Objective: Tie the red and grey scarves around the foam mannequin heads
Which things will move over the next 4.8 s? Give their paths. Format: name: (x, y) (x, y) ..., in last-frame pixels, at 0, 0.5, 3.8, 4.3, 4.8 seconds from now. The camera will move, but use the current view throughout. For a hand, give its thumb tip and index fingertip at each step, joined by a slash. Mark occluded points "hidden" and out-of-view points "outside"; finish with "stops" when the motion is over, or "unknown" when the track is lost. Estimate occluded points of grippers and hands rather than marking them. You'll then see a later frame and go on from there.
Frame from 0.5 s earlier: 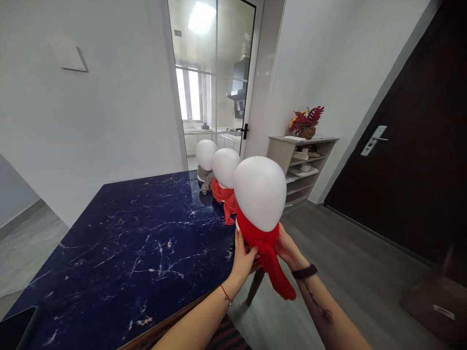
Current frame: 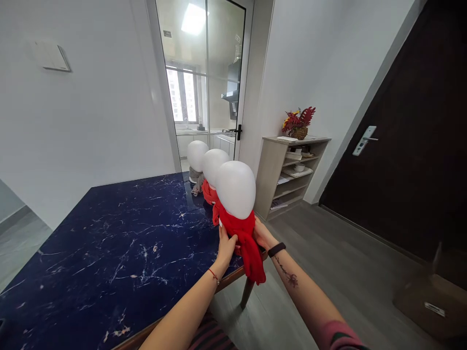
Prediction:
left hand: (237, 236)/(228, 219) (236, 234)/(227, 218) (121, 303)/(131, 296) (122, 302)/(130, 295) (125, 299)/(132, 292)

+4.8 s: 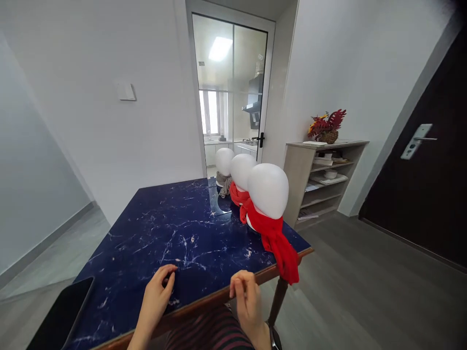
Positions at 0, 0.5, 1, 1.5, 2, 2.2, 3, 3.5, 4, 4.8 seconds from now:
white foam mannequin head: (268, 191) (268, 191) (268, 191) (268, 192) (247, 190) (205, 187) (184, 190) (178, 190) stops
bright red scarf: (272, 235) (272, 235) (272, 235) (272, 237) (239, 244) (206, 234) (189, 232) (188, 230) stops
left hand: (175, 272)/(179, 269) (175, 272)/(179, 269) (237, 237)/(240, 229) (265, 230)/(254, 212) (232, 224)/(225, 207) (198, 218)/(191, 205) (176, 220)/(171, 209) (175, 220)/(168, 208) (171, 229)/(180, 223) (176, 230)/(179, 229)
right hand: (239, 281)/(232, 287) (213, 269)/(214, 276) (293, 213)/(292, 215) (278, 211)/(273, 208) (249, 216)/(246, 211) (214, 207)/(213, 201) (195, 210)/(194, 203) (193, 212)/(196, 203) (193, 222)/(185, 222) (193, 216)/(191, 219)

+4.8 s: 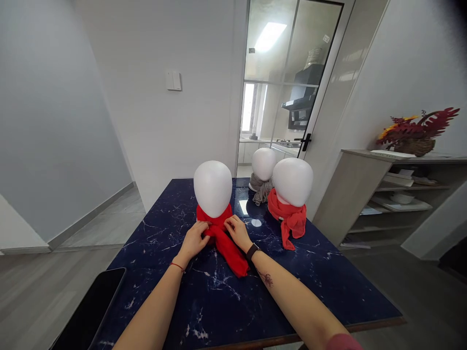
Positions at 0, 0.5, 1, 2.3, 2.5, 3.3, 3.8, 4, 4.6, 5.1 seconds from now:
bright red scarf: (220, 234) (220, 232) (220, 234) (217, 230) (216, 230) (221, 233) (212, 240) (219, 240) (193, 202) (256, 240)
left hand: (207, 235)/(210, 235) (203, 231)/(206, 230) (211, 227)/(210, 228) (200, 228)/(200, 230) (195, 228)/(193, 229) (213, 233)/(216, 233) (184, 228)/(187, 227) (186, 227)/(188, 220) (209, 228)/(193, 213) (210, 229)/(195, 213)
right hand: (226, 223)/(223, 226) (232, 218)/(230, 220) (225, 223)/(223, 225) (224, 223)/(225, 228) (225, 222)/(226, 228) (233, 217)/(232, 222) (248, 216)/(251, 210) (253, 211)/(251, 212) (194, 140)/(187, 138) (278, 200)/(274, 199)

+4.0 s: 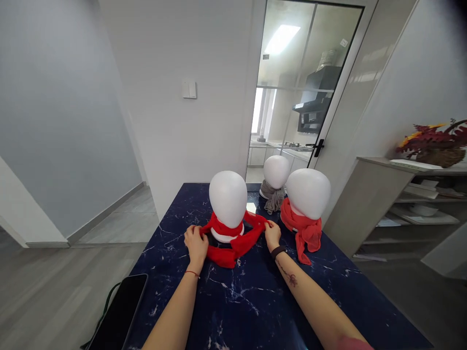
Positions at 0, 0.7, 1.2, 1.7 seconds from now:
bright red scarf: (233, 249) (210, 211) (275, 255) (251, 226)
left hand: (202, 234)/(203, 228) (224, 236)/(208, 220) stops
right hand: (267, 220)/(265, 221) (214, 152)/(208, 150) (300, 217)/(295, 214) (269, 212)/(267, 211)

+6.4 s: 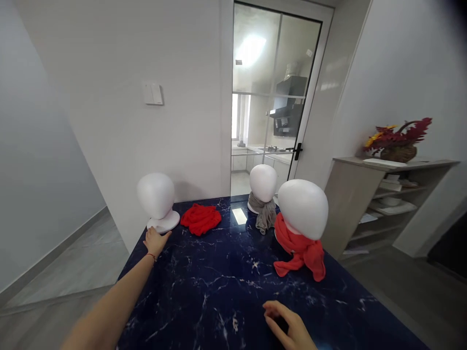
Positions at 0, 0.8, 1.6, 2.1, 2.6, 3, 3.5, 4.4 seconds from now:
white foam mannequin head: (303, 208) (309, 209) (316, 211) (277, 229) (218, 255) (220, 257) (222, 264) (222, 264)
coral red scarf: (301, 249) (306, 251) (307, 254) (262, 282) (230, 314) (234, 311) (233, 312) (239, 314)
right hand: (267, 320)/(262, 312) (321, 249)/(325, 241) (328, 240)/(320, 237) (281, 258)/(277, 249) (243, 278)/(241, 267) (248, 280)/(250, 265) (247, 285)/(246, 270) (246, 284)/(243, 276)

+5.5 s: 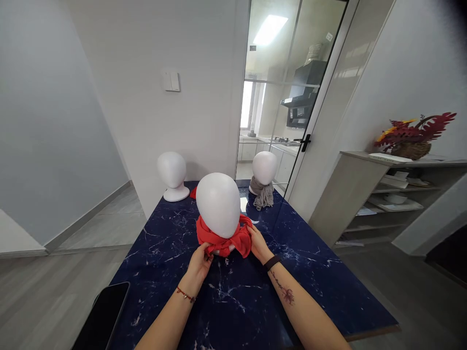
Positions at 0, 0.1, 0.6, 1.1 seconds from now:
coral red scarf: (228, 244) (227, 245) (213, 272) (216, 274)
left hand: (210, 245)/(207, 244) (209, 244)/(207, 243) (198, 237)/(198, 236) (203, 237)/(204, 236)
right hand: (245, 225)/(245, 222) (245, 224)/(245, 223) (254, 220)/(254, 221) (272, 217)/(274, 208)

